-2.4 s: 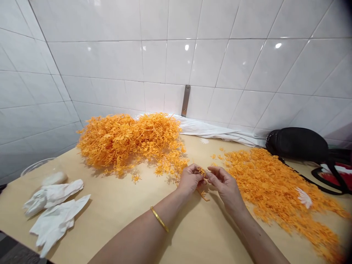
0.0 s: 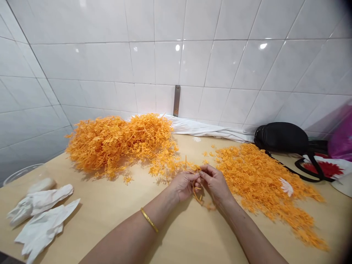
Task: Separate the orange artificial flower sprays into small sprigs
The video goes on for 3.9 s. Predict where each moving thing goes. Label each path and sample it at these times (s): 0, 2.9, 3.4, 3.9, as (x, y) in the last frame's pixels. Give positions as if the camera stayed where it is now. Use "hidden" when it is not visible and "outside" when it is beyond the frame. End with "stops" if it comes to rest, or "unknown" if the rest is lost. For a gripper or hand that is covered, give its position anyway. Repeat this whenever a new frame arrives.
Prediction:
orange artificial flower spray: (196, 181) (192, 182) (191, 182) (188, 182)

